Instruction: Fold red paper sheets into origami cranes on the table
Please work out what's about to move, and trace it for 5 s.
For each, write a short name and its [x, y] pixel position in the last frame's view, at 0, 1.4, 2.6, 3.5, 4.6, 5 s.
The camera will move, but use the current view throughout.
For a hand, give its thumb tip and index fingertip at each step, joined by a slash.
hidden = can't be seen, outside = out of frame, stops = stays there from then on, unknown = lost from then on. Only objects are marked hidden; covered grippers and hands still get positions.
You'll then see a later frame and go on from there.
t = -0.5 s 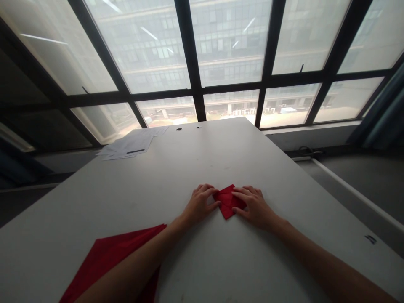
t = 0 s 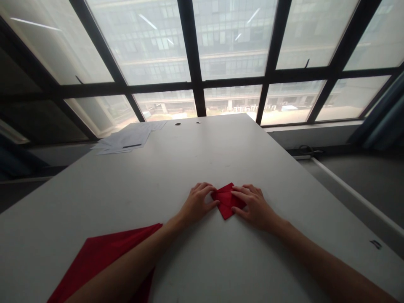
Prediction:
left hand: [217, 202]/[218, 193] [213, 196]/[214, 196] [208, 187]/[209, 188] [218, 200]/[224, 196] [220, 204]/[225, 194] [225, 214]/[230, 199]
right hand: [233, 209]/[230, 194] [233, 208]/[230, 200] [235, 204]/[228, 200] [238, 203]/[229, 205] [237, 206]/[227, 206] [243, 198]/[233, 191]

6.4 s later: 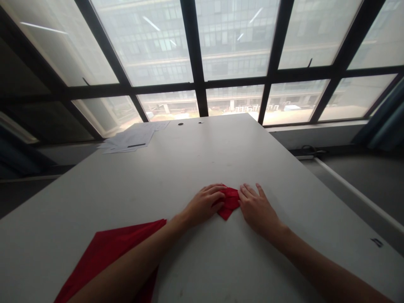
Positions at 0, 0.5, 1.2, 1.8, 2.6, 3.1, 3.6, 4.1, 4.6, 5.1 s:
small folded red origami paper: [229, 200] [230, 200] [234, 200] [228, 204] [226, 202] [225, 198] [225, 191] [223, 190] [222, 186] [216, 180]
left hand: [224, 203]/[231, 198] [226, 205]/[233, 197] [227, 210]/[236, 199] [223, 203]/[230, 199] [226, 211]/[230, 189] [218, 196]/[222, 189] [220, 199]/[224, 186] [227, 217]/[229, 192] [219, 200]/[225, 195] [201, 177]/[207, 180]
right hand: [243, 200]/[236, 191] [227, 211]/[228, 191] [241, 195]/[245, 181] [239, 199]/[233, 196] [231, 205]/[226, 190] [230, 202]/[227, 185] [233, 196]/[229, 189] [233, 198]/[227, 191] [233, 197]/[228, 193] [236, 191]/[230, 175]

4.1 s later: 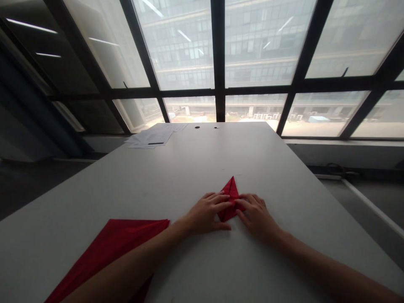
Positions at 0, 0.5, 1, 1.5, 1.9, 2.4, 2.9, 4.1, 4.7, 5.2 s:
small folded red origami paper: [230, 200] [228, 195] [223, 188] [230, 205] [233, 203] [235, 202] [234, 202] [229, 203] stops
left hand: [230, 230]/[236, 204] [224, 210]/[231, 206] [209, 183]/[215, 187] [227, 214]/[235, 198] [228, 216]/[235, 202] [228, 215]/[234, 203] [228, 216]/[234, 203] [216, 202]/[223, 191] [222, 209]/[225, 196] [229, 225]/[233, 208]
right hand: [239, 210]/[233, 202] [239, 209]/[234, 204] [242, 204]/[238, 186] [232, 217]/[230, 197] [232, 217]/[234, 195] [243, 203]/[254, 189] [232, 217]/[237, 197] [242, 208]/[237, 197] [241, 210]/[236, 207] [240, 211]/[235, 210]

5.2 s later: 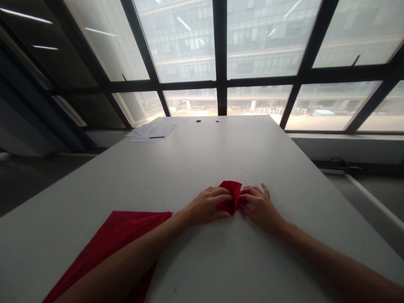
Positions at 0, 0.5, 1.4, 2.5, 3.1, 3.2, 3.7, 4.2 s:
left hand: [231, 218]/[235, 201] [231, 215]/[234, 201] [230, 203]/[234, 201] [231, 203]/[238, 195] [233, 221]/[239, 193] unknown
right hand: [242, 204]/[237, 203] [242, 205]/[236, 204] [253, 196]/[245, 189] [243, 200]/[238, 200] [233, 214]/[238, 191] [235, 210]/[243, 189] [233, 215]/[234, 192] [248, 193]/[245, 185]

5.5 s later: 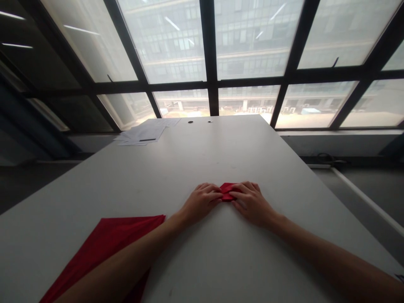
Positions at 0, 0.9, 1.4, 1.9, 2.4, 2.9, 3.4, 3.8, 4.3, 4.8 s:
small folded red origami paper: [227, 192] [227, 196] [223, 205] [226, 195] [227, 192] [226, 193] [226, 194] [224, 195] stops
left hand: [221, 200]/[226, 196] [218, 198]/[223, 196] [222, 205]/[225, 190] [225, 206]/[229, 193] [220, 203]/[228, 194] [224, 202]/[225, 198] [219, 196]/[225, 194] [219, 200]/[226, 197] [226, 213]/[223, 191] [229, 211]/[225, 193]
right hand: [233, 201]/[227, 196] [233, 201]/[233, 203] [228, 209]/[225, 208] [231, 204]/[226, 200] [232, 203]/[228, 193] [237, 197]/[231, 194] [236, 192]/[236, 195] [232, 202]/[226, 187] unknown

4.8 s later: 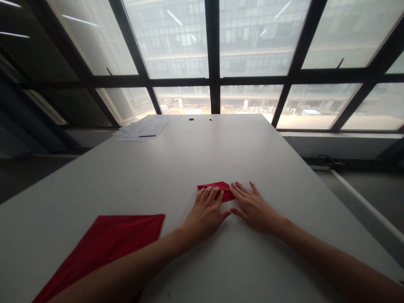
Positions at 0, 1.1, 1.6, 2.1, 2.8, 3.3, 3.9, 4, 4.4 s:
small folded red origami paper: [224, 191] [230, 197] [233, 197] [231, 197] [232, 194] [234, 190] [235, 190] [234, 190] [237, 194]
left hand: [230, 211]/[226, 192] [227, 206]/[235, 202] [229, 211]/[234, 209] [231, 220]/[233, 216] [230, 216]/[234, 210] [232, 221]/[232, 196] [222, 203]/[226, 191] [227, 211]/[232, 195] [227, 205]/[231, 200]
right hand: [230, 208]/[227, 188] [236, 200]/[235, 201] [238, 192]/[236, 189] [238, 198]/[232, 197] [234, 209]/[226, 191] [234, 205]/[232, 184] [233, 205]/[233, 183] [233, 205]/[233, 184] [244, 190]/[241, 192]

